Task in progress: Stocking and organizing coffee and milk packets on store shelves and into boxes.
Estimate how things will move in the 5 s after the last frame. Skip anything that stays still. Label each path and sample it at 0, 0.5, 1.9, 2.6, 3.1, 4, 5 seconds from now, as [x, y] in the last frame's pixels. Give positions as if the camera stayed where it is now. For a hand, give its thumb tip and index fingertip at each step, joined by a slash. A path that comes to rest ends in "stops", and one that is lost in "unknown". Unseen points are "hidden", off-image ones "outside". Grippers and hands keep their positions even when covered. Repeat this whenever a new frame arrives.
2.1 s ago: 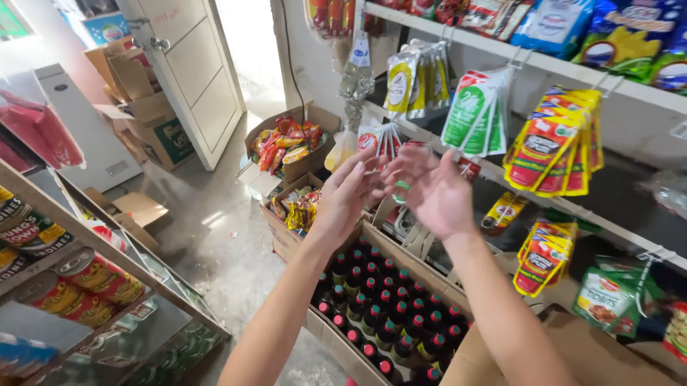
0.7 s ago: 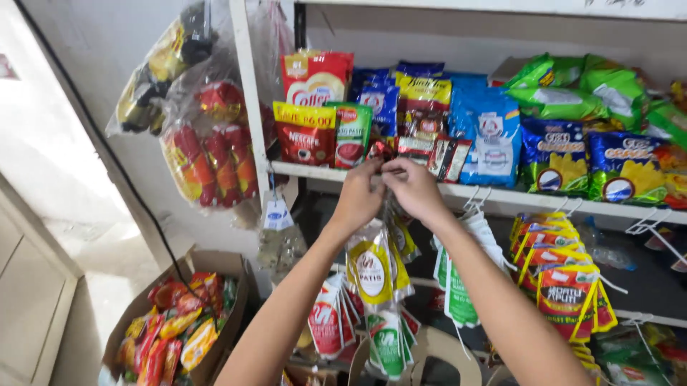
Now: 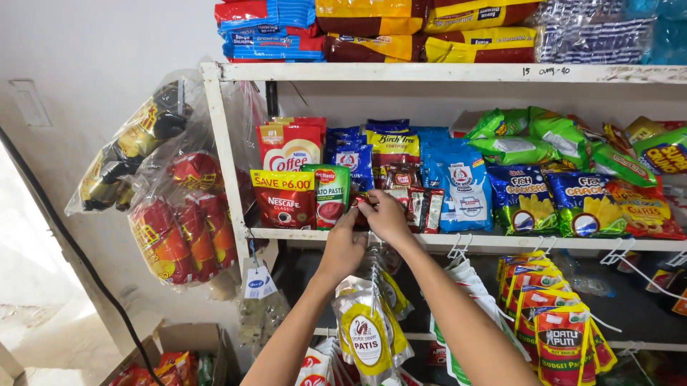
red Nescafe Classic sachet: [363, 204] [360, 211] [380, 241] [437, 271] [485, 314] outside outside
left hand: [362, 235]/[355, 206] [360, 232]/[353, 207] [357, 220]/[355, 224] [410, 235]/[400, 257] [468, 255]/[462, 272] [496, 328]/[502, 332] outside
right hand: [361, 204]/[369, 191] [369, 201]/[373, 199] [385, 243]/[387, 261] [457, 278]/[442, 282] [488, 340]/[474, 351] outside outside

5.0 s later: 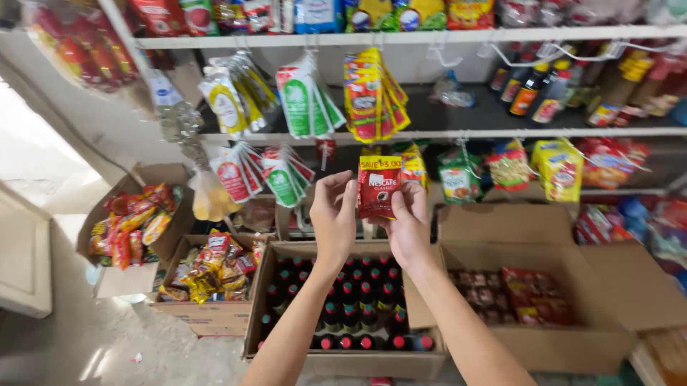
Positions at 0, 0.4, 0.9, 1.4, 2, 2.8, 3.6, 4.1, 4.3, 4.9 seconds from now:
red Nescafe Classic sachet: [379, 188] [495, 194] [609, 215] [600, 234] [532, 256] [489, 271] [485, 275] [489, 272] [508, 282] [508, 282]
left hand: [351, 183]/[347, 177] [482, 198]/[477, 195] [598, 211]/[593, 211] [595, 230]/[588, 231] [527, 256]/[522, 257] [486, 274]/[482, 274] [493, 278]/[479, 273] [492, 280]/[478, 272] [494, 277]/[483, 274] [509, 239]/[511, 234]
right hand: [399, 191]/[396, 186] [522, 202]/[515, 198] [649, 219]/[628, 221] [622, 240]/[612, 244] [550, 263]/[545, 260] [510, 280]/[500, 273] [498, 291]/[492, 276] [506, 294]/[495, 277] [519, 286]/[511, 274] [561, 224]/[537, 221]

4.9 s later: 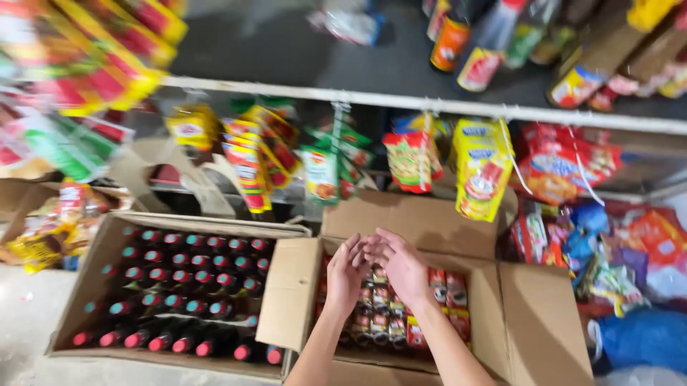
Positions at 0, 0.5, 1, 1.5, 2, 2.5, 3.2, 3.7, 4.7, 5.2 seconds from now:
left hand: [343, 245]/[358, 236] [159, 302]/[189, 273] outside outside outside outside outside outside outside outside
right hand: [399, 242]/[378, 231] [227, 284]/[198, 271] outside outside outside outside outside outside outside outside

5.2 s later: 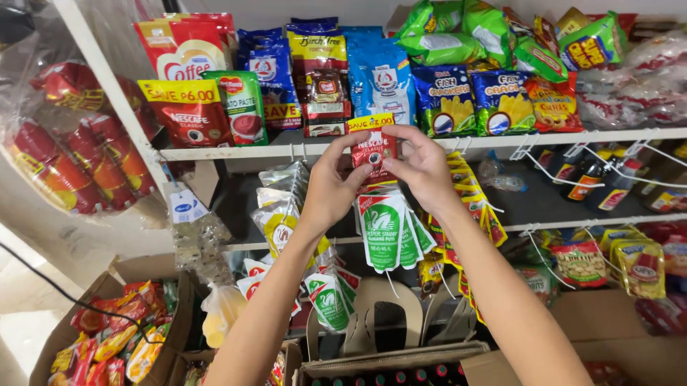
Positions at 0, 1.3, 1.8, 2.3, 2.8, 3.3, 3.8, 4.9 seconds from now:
red Nescafe Classic sachet: [372, 149] outside outside outside outside outside outside outside
left hand: [372, 169]/[368, 136] outside outside outside outside outside outside outside
right hand: [384, 163]/[383, 129] outside outside outside outside outside outside outside

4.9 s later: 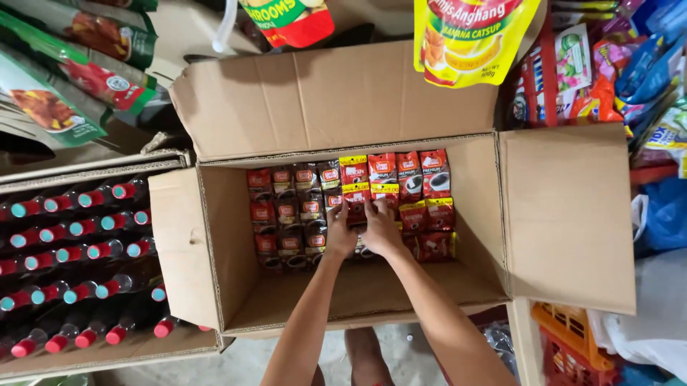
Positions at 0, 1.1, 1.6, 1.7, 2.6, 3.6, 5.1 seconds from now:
red Nescafe Classic sachet: [356, 202] [382, 219] stops
left hand: [354, 230]/[344, 200] [286, 307]/[282, 275] outside outside unknown
right hand: [358, 232]/[368, 199] [328, 302]/[321, 284] outside outside unknown

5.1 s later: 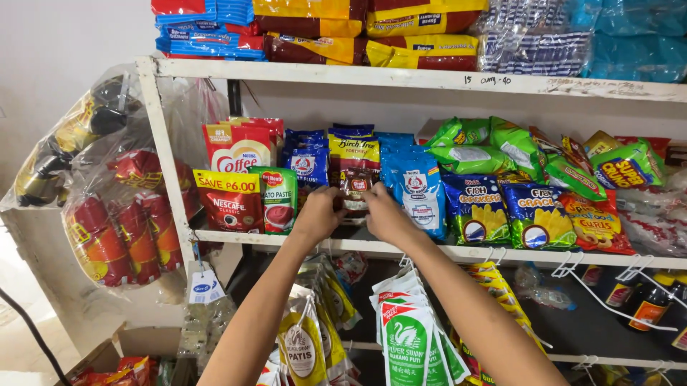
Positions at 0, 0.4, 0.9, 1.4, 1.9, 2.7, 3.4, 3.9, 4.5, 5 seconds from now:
red Nescafe Classic sachet: [354, 213] [364, 201] [395, 209] [475, 218] outside outside outside outside outside outside
left hand: [344, 211]/[342, 197] [360, 224]/[358, 209] [384, 203]/[373, 194] [459, 223]/[444, 208] outside outside outside outside outside outside
right hand: [369, 216]/[362, 195] [370, 191]/[384, 178] [405, 205]/[414, 184] [489, 221]/[482, 216] outside outside outside outside outside outside

